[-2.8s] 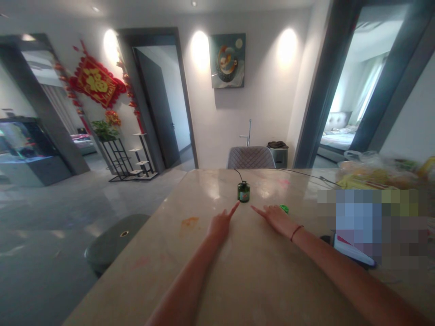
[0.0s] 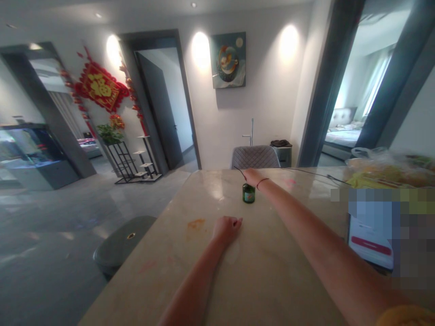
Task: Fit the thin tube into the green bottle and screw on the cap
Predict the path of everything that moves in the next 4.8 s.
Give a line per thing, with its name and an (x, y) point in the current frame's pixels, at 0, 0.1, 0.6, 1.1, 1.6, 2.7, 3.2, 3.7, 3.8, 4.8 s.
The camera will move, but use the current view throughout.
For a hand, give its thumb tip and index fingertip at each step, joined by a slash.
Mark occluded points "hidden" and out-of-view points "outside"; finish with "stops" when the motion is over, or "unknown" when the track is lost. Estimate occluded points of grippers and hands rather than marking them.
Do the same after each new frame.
dark green glass bottle: (248, 194) (248, 194) (248, 194) (248, 194) (248, 194) (244, 217) (244, 218) (247, 209) stops
bright green cap: (291, 212) (291, 212) (291, 212) (291, 212) (276, 197) (246, 201) (245, 204) (247, 194) stops
thin dark wavy reed: (243, 174) (243, 174) (255, 200) (272, 238) stops
short white tube: hidden hidden (250, 178) (265, 208) (268, 212) stops
left hand: (241, 219)/(236, 230) (242, 219)/(236, 230) (240, 219)/(236, 229) (240, 219)/(237, 229) (240, 219)/(236, 229) (249, 228)/(239, 214) (250, 230)/(240, 220) (243, 223)/(237, 209) (243, 222)/(239, 214) (237, 210)/(225, 199)
right hand: (248, 179)/(245, 180) (247, 179)/(245, 180) (253, 173)/(253, 173) (269, 219)/(268, 224) (274, 198)/(276, 194) (243, 207)/(240, 194) (269, 200)/(261, 199) (272, 202)/(272, 207) (273, 202)/(274, 209) (252, 193)/(253, 187)

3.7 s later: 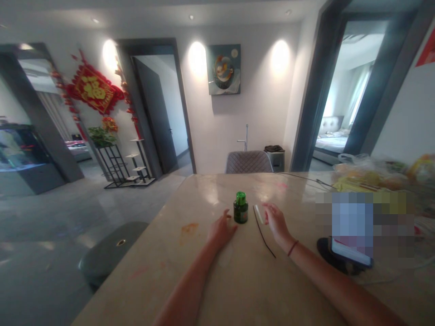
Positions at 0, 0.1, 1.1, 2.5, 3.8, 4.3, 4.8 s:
bright green cap: (241, 198) (241, 198) (241, 198) (245, 204) (251, 199) (275, 206) (279, 211)
left hand: (237, 227)/(231, 212) (237, 226)/(233, 218) (231, 214)/(220, 204) (247, 223)/(235, 209) (249, 224)/(238, 212) (248, 222)/(237, 211) (246, 221)/(235, 211)
right hand: (264, 205)/(264, 211) (265, 205)/(266, 212) (245, 197)/(246, 191) (236, 207)/(242, 209) (249, 204)/(245, 195) (276, 210)/(276, 203) (270, 194)/(271, 197)

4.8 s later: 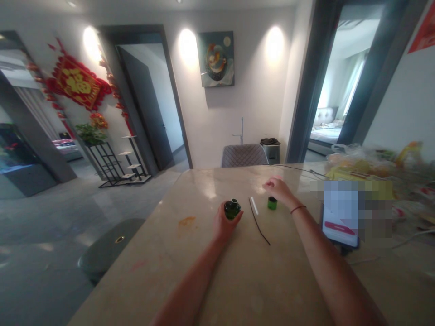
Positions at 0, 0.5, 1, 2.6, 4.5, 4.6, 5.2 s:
thin dark wavy reed: (258, 225) (258, 225) (258, 225) (253, 200) hidden (236, 179) (244, 182)
short white tube: (254, 206) hidden hidden hidden (244, 184) (243, 183) hidden
right hand: (264, 186)/(265, 188) (237, 214)/(235, 202) (238, 213)/(236, 198) (254, 200)/(248, 200) (251, 178)/(250, 177) (251, 175)/(250, 176) (245, 180)/(243, 179)

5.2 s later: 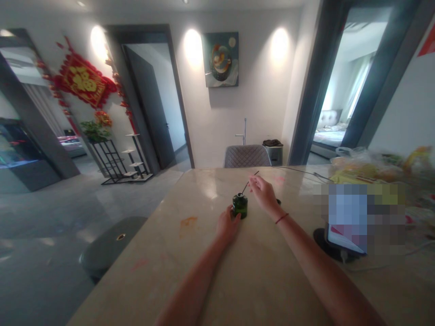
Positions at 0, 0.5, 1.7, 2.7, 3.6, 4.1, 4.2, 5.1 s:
dark green glass bottle: (239, 206) (240, 205) (245, 206) (238, 194) stops
thin dark wavy reed: (248, 183) (250, 181) (243, 178) (235, 169) (235, 169) (235, 169) (235, 169) (232, 167)
left hand: (239, 215)/(235, 206) (238, 215)/(236, 205) (231, 216)/(235, 211) (233, 216)/(235, 214) (230, 211)/(228, 221) stops
right hand: (250, 181)/(247, 180) (243, 210)/(242, 198) (245, 216)/(248, 203) (240, 204)/(246, 187) (243, 182)/(238, 182) (238, 181)/(237, 184) stops

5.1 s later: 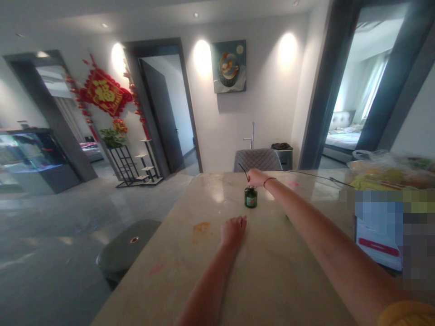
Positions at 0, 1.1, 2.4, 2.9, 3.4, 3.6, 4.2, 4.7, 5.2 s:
dark green glass bottle: (251, 198) (251, 198) (251, 204) (250, 218) (251, 217) (252, 207) stops
bright green cap: (292, 210) (292, 210) (251, 189) (252, 203) (251, 202) (252, 193) stops
thin dark wavy reed: (245, 171) (278, 233) (281, 235) (281, 235) (281, 235) (281, 235) (275, 230) stops
short white tube: (249, 184) (270, 211) (270, 213) (270, 213) (270, 213) (270, 213) (266, 201) (267, 205) (267, 205)
left hand: (245, 217)/(242, 226) (245, 217)/(243, 225) (245, 218)/(240, 211) (256, 230)/(250, 214) (257, 229)/(250, 214) (251, 221)/(242, 211) (250, 221)/(243, 208) (231, 202)/(237, 224) (233, 204)/(238, 203)
right hand: (251, 184)/(248, 185) (279, 220)/(276, 225) (250, 196)/(251, 192) (259, 212)/(254, 210) (276, 198)/(281, 213) (270, 215)/(271, 211) (264, 209)/(262, 209) (289, 197)/(291, 216) (269, 208)/(271, 216)

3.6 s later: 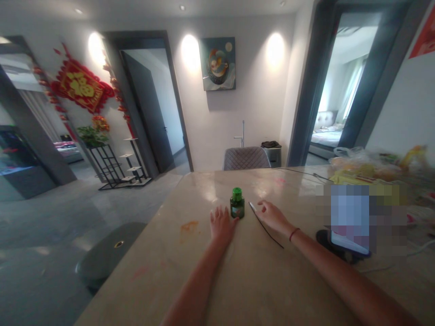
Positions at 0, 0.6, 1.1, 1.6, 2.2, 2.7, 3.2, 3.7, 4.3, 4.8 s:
dark green glass bottle: (237, 207) (237, 207) (237, 207) (237, 207) (240, 214) stops
bright green cap: (237, 194) (237, 194) (237, 194) (237, 194) (240, 196) (245, 199) (248, 201) stops
thin dark wavy reed: (266, 230) (261, 227) (260, 223) stops
left hand: (238, 218)/(230, 209) (237, 219)/(231, 206) (218, 201)/(224, 222) (219, 203)/(225, 202) (246, 225)/(229, 200) (247, 219)/(235, 208) (248, 221)/(237, 207) stops
right hand: (257, 212)/(258, 208) (252, 206)/(250, 207) (274, 193)/(276, 212) (256, 205)/(258, 213) (234, 203)/(238, 196) (235, 200)/(244, 202) (246, 207)/(240, 203) (241, 205)/(238, 198) (244, 206)/(242, 195) (245, 205)/(243, 196)

